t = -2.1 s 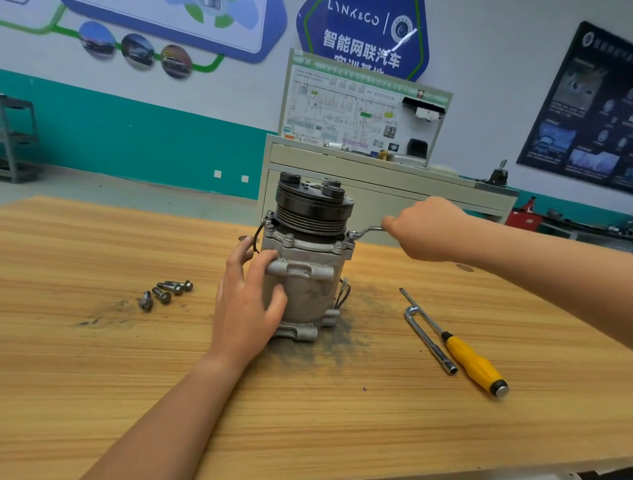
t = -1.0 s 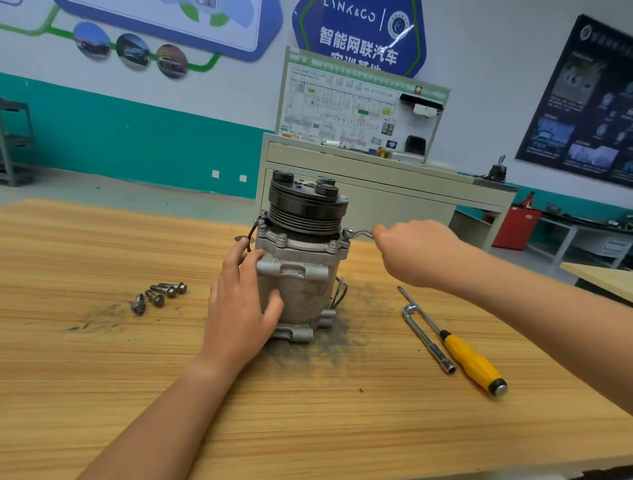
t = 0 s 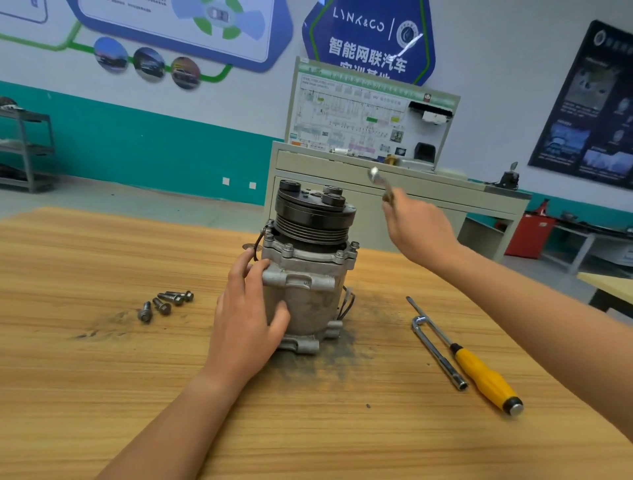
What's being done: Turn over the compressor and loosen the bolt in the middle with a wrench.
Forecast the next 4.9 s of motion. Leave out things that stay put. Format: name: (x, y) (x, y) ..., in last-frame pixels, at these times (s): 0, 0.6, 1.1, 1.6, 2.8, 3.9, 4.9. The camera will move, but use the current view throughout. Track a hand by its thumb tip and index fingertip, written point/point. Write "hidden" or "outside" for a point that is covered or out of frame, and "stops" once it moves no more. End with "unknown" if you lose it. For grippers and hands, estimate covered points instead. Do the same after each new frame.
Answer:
silver offset ring wrench: (387, 187) (376, 239) (377, 243) (357, 232) (378, 234) (376, 243) (406, 197)
right hand: (383, 201)/(384, 198) (397, 239)/(387, 238) (402, 249)/(397, 249) (369, 224)/(357, 221) (403, 231)/(392, 228) (404, 249)/(397, 248) (405, 213)/(407, 210)

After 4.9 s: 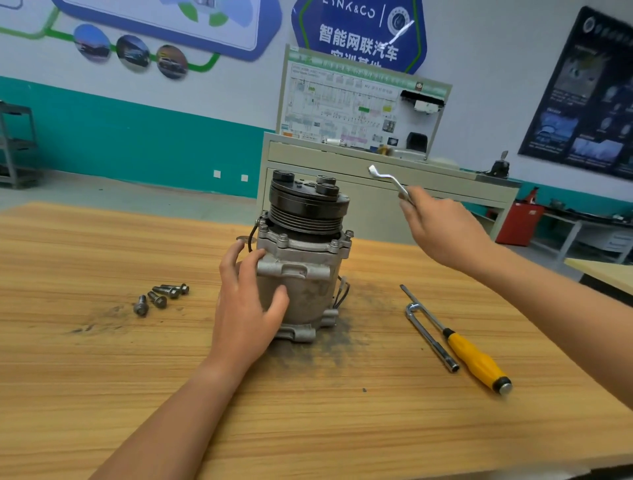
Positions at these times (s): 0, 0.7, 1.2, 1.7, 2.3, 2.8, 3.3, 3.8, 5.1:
silver offset ring wrench: (399, 185) (369, 230) (355, 219) (392, 201) (368, 230) (373, 228) (355, 222) (389, 235) (360, 222)
right hand: (398, 201)/(400, 198) (392, 234)/(392, 240) (372, 208)/(362, 207) (386, 213)/(398, 224) (406, 246)/(402, 250) (395, 232)/(402, 235) (369, 212)/(354, 207) (394, 245)/(402, 250) (378, 215)/(366, 213)

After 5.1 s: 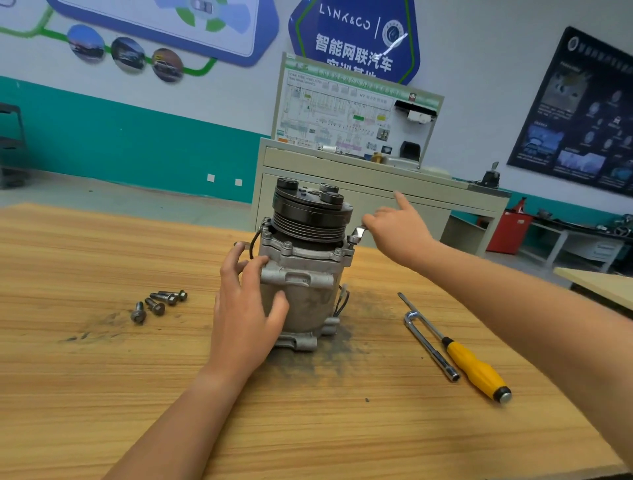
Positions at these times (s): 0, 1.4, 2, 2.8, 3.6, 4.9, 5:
silver offset ring wrench: (361, 231) (372, 237) (357, 227) (376, 240) (365, 237) (371, 232) (363, 251)
left hand: (278, 294)/(266, 260) (279, 291)/(266, 259) (284, 293)/(268, 257) (296, 301)/(277, 249) (298, 302)/(291, 260) (278, 291)/(273, 268) (278, 290)/(272, 268)
right hand: (379, 224)/(367, 221) (395, 246)/(388, 234) (364, 216)/(352, 212) (405, 255)/(383, 227) (397, 260)/(381, 256) (392, 223)/(385, 222) (382, 244)/(374, 239)

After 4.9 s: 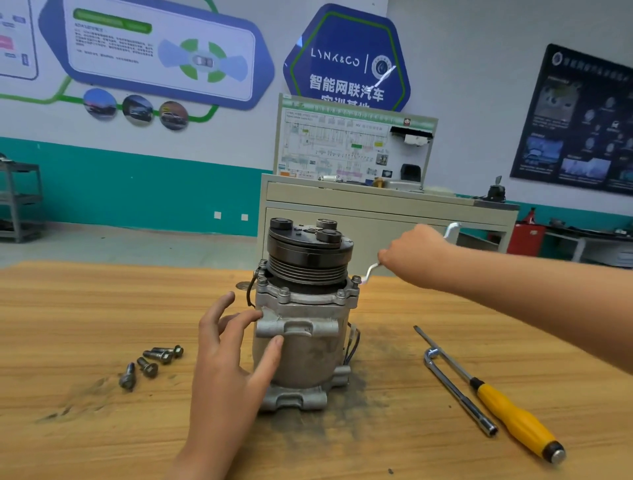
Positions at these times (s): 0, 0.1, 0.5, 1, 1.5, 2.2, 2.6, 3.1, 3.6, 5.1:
silver offset ring wrench: (376, 266) (370, 287) (405, 269) (375, 276) (367, 265) (389, 270) (378, 274) (375, 273) (379, 272) (380, 245)
right hand: (398, 255)/(390, 254) (389, 278)/(381, 272) (399, 279)/(396, 275) (407, 283)/(400, 286) (392, 256)/(378, 256) (397, 277)/(387, 264) (402, 278)/(400, 281) (395, 278)/(395, 279) (391, 276)/(394, 272) (379, 260)/(382, 252)

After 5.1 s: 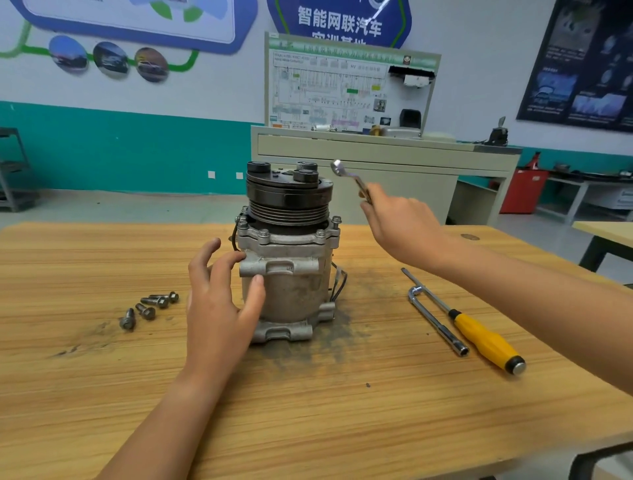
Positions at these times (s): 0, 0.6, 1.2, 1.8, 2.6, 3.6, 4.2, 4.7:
silver offset ring wrench: (361, 185) (360, 216) (357, 211) (349, 205) (372, 212) (353, 200) (375, 204) (353, 215)
left hand: (257, 278)/(247, 255) (255, 279)/(247, 260) (253, 276)/(241, 251) (254, 276)/(239, 250) (253, 276)/(238, 248) (249, 274)/(228, 238) (255, 279)/(233, 241) (252, 279)/(239, 249)
right hand: (360, 200)/(363, 193) (398, 224)/(375, 214) (379, 214)/(366, 201) (371, 200)/(357, 191) (392, 213)/(381, 204) (379, 190)/(363, 187) (379, 217)/(376, 206) (388, 230)/(368, 212)

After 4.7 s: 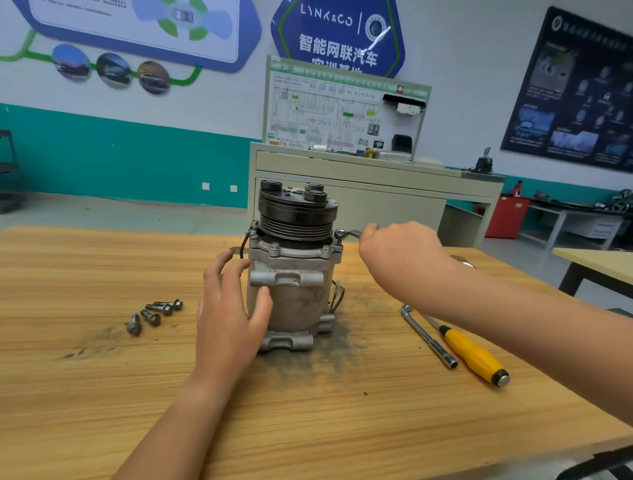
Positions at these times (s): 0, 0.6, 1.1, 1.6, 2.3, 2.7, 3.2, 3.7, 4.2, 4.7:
silver offset ring wrench: (356, 234) (367, 229) (352, 214) (376, 237) (356, 232) (358, 229) (363, 225) (360, 207) (373, 238) (356, 230)
left hand: (261, 289)/(250, 261) (262, 286)/(250, 259) (262, 286)/(250, 257) (261, 286)/(248, 257) (260, 281)/(248, 255) (257, 279)/(247, 254) (259, 275)/(246, 253) (258, 281)/(248, 254) stops
right hand: (387, 249)/(370, 232) (395, 227)/(388, 232) (364, 207)/(358, 208) (381, 241)/(383, 247) (387, 233)/(387, 246) (380, 234)/(394, 243) (394, 222)/(384, 225) (371, 208)/(367, 203) (386, 244)/(381, 244) (381, 230)/(379, 235)

